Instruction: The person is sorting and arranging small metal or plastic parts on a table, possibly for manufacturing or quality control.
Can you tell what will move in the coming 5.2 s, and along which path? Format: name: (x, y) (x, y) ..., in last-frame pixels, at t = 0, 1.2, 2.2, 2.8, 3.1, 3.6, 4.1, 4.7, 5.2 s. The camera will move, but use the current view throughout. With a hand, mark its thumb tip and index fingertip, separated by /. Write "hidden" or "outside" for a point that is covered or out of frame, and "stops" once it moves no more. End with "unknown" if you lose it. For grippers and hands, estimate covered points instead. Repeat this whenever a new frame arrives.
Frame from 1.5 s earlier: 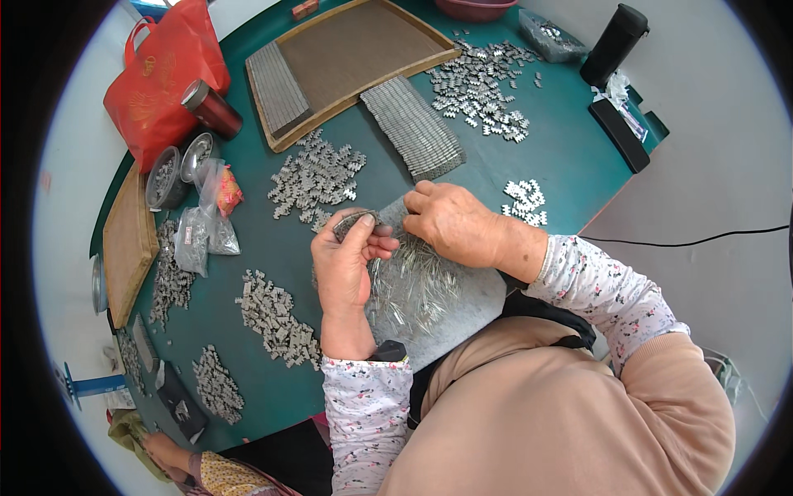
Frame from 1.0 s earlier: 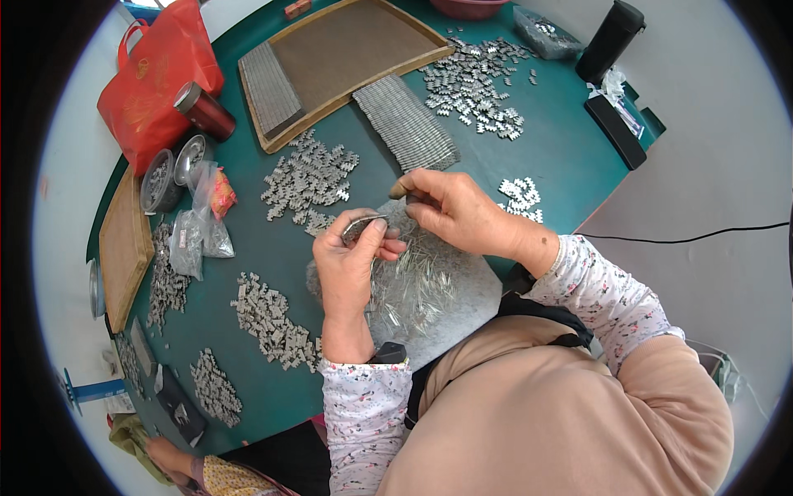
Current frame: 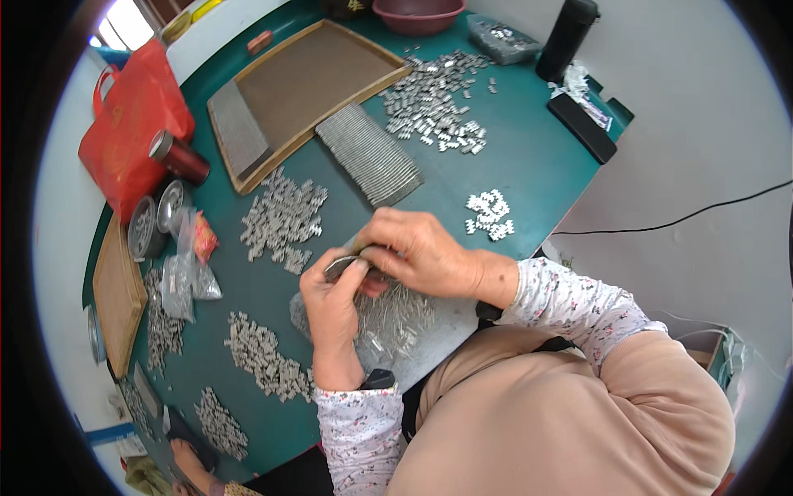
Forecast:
metal watch band: (347, 263) (332, 258) (347, 259) (320, 258) (325, 257) (333, 257) (354, 261) stops
left hand: (362, 259)/(367, 254) (351, 249)/(355, 247) (367, 256)/(370, 254) (335, 250)/(337, 246) (340, 248)/(344, 246) (350, 249)/(353, 244) (376, 258)/(378, 253) stops
right hand: (371, 256)/(369, 246) (449, 154)/(449, 143) (382, 249)/(376, 236) (398, 252)/(393, 244) (422, 251)/(417, 241) (416, 251)/(414, 243) (391, 246)/(381, 236) stops

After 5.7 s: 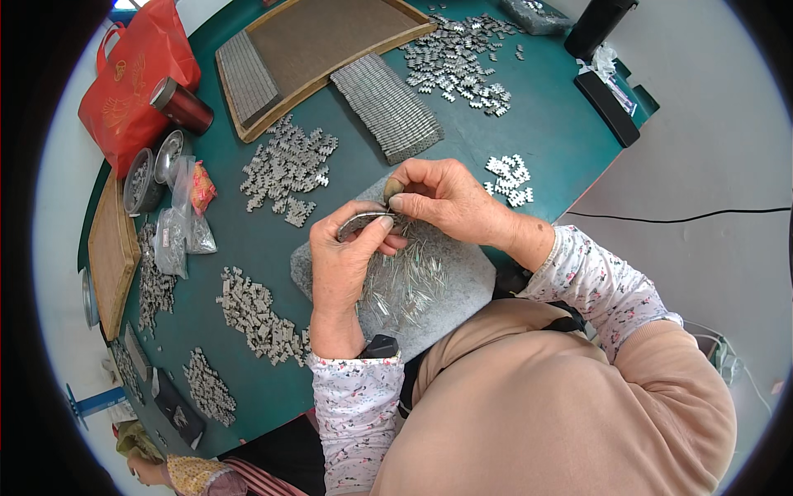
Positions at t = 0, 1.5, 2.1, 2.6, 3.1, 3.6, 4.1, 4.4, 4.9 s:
metal watch band: (363, 218) (324, 216) (324, 220) (329, 215) (330, 214) (324, 217) (321, 230) (315, 232) (334, 212)
silver watch band link: hidden hidden hidden (491, 109) (492, 121) (492, 121) (492, 121) (485, 125) (457, 149)
left hand: (388, 217)/(391, 212) (353, 202)/(355, 202) (350, 206)/(351, 209) (352, 208)/(353, 210) (351, 208)/(353, 209) (345, 211)/(346, 210) (333, 222)/(333, 221) (332, 223)/(337, 220) (352, 209)/(358, 200)
right hand: (394, 203)/(391, 201) (428, 231)/(428, 217) (422, 227)/(419, 218) (502, 118)/(500, 113) (492, 184)/(492, 157) (507, 189)/(508, 167) (512, 195)/(507, 182) (489, 139)/(493, 126) (472, 155)/(464, 145)

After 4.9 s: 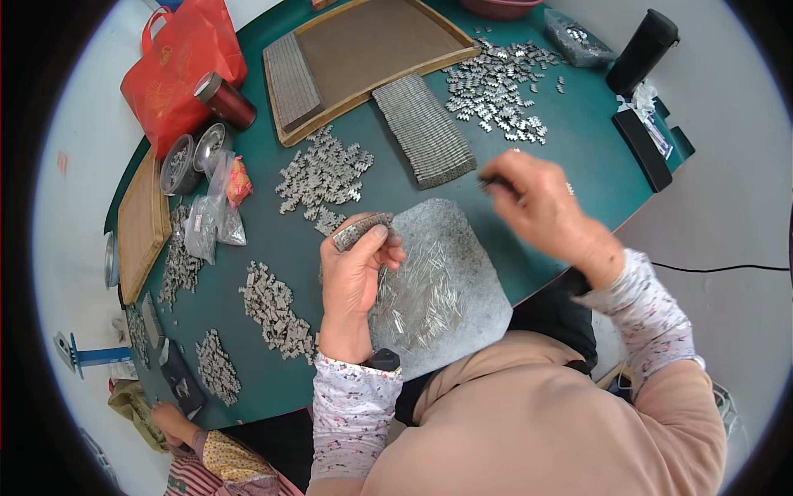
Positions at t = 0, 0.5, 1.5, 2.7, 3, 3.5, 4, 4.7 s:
metal watch band: (361, 228) (364, 233) (359, 227) (385, 237) stops
silver watch band link: (484, 182) (400, 223) hidden hidden hidden hidden hidden hidden
left hand: (378, 228)/(385, 219) (390, 228)/(391, 222) (383, 222)/(386, 218) (410, 241)/(414, 233) stops
right hand: (499, 190)/(492, 179) (412, 229)/(408, 211) (440, 238)/(435, 231) (430, 230)/(422, 224) (430, 236)/(424, 227) (432, 237)/(428, 224) (434, 224)/(422, 218) (428, 236)/(422, 230)

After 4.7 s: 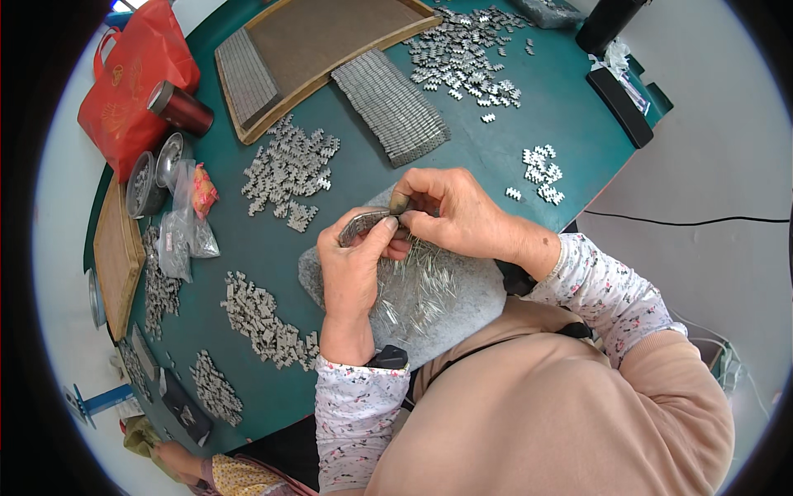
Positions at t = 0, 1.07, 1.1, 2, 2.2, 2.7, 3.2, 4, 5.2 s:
metal watch band: (364, 219) (350, 224) (352, 223) (339, 225) (342, 222) (363, 223) (372, 227) (364, 226) (335, 217)
left hand: (391, 219)/(394, 214) (377, 223)/(378, 218) (378, 223)/(379, 218) (366, 219)/(368, 212) (369, 215)/(371, 210) (389, 222)/(390, 214) (397, 228)/(402, 221) (393, 227)/(397, 222) (295, 208)/(349, 208)
right hand: (409, 217)/(401, 212) (415, 214)/(410, 202) (411, 217)/(406, 204) (434, 185)/(426, 176) (435, 212)/(429, 205) (425, 210)/(416, 200) (415, 212)/(404, 202) (406, 238)/(404, 215) (416, 213)/(409, 191)

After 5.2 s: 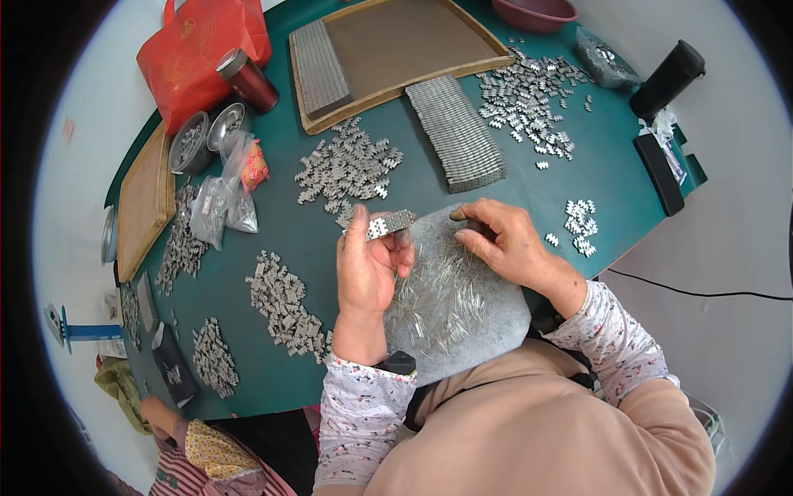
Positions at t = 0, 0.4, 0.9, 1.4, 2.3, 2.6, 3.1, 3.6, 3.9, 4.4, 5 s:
metal watch band: (388, 223) (385, 224) (381, 233) (382, 231) (411, 290) (422, 276) (420, 269) (382, 242) (389, 238) (413, 244) (420, 248)
left hand: (352, 206)/(402, 219) (339, 205)/(401, 215) (398, 226)/(401, 227) (400, 224)/(404, 222) (438, 282)/(438, 278) (449, 272)/(448, 264) (447, 269)/(448, 264) (405, 233)/(409, 232) (414, 233)/(416, 230) (437, 248)/(440, 242) (443, 252)/(446, 244)
right hand: (462, 238)/(460, 216) (465, 235)/(464, 219) (502, 252)/(499, 232) (552, 244)/(556, 240) (494, 260)/(492, 253) (475, 269)/(475, 253) (465, 268)/(462, 258) (486, 258)/(484, 247) (478, 261)/(485, 253) (475, 245)/(479, 241) (467, 238)/(468, 238)

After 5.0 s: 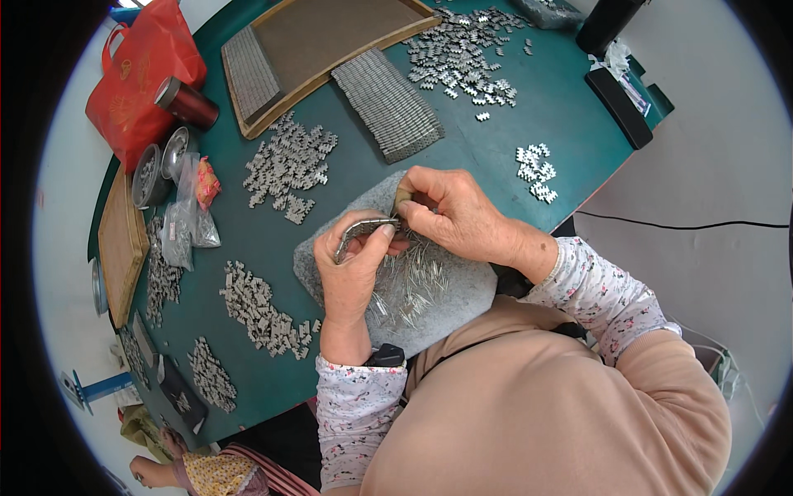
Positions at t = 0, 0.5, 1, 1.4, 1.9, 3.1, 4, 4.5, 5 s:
metal watch band: (361, 227) (364, 230) (373, 220) (409, 158) (409, 149) stops
small gray metal link: hidden hidden hidden hidden hidden (300, 321) (280, 217) (286, 220) (298, 215)
small gray metal link: hidden hidden hidden hidden hidden hidden hidden (317, 173) (307, 205)
left hand: (387, 226)/(391, 218) (387, 228)/(390, 223) (389, 214)/(404, 210) (396, 174)/(389, 168) (394, 163)/(371, 165) (317, 326)/(310, 318) (288, 215)/(288, 212) (293, 217)/(289, 203) (302, 216)/(300, 204)
right hand: (409, 207)/(411, 207) (403, 233)/(402, 215) (412, 224)/(418, 207) (435, 148)/(443, 142) (443, 135)/(446, 122) (456, 207)/(441, 189) (380, 195)/(374, 178) (337, 180)/(330, 171) (314, 202)/(308, 196)

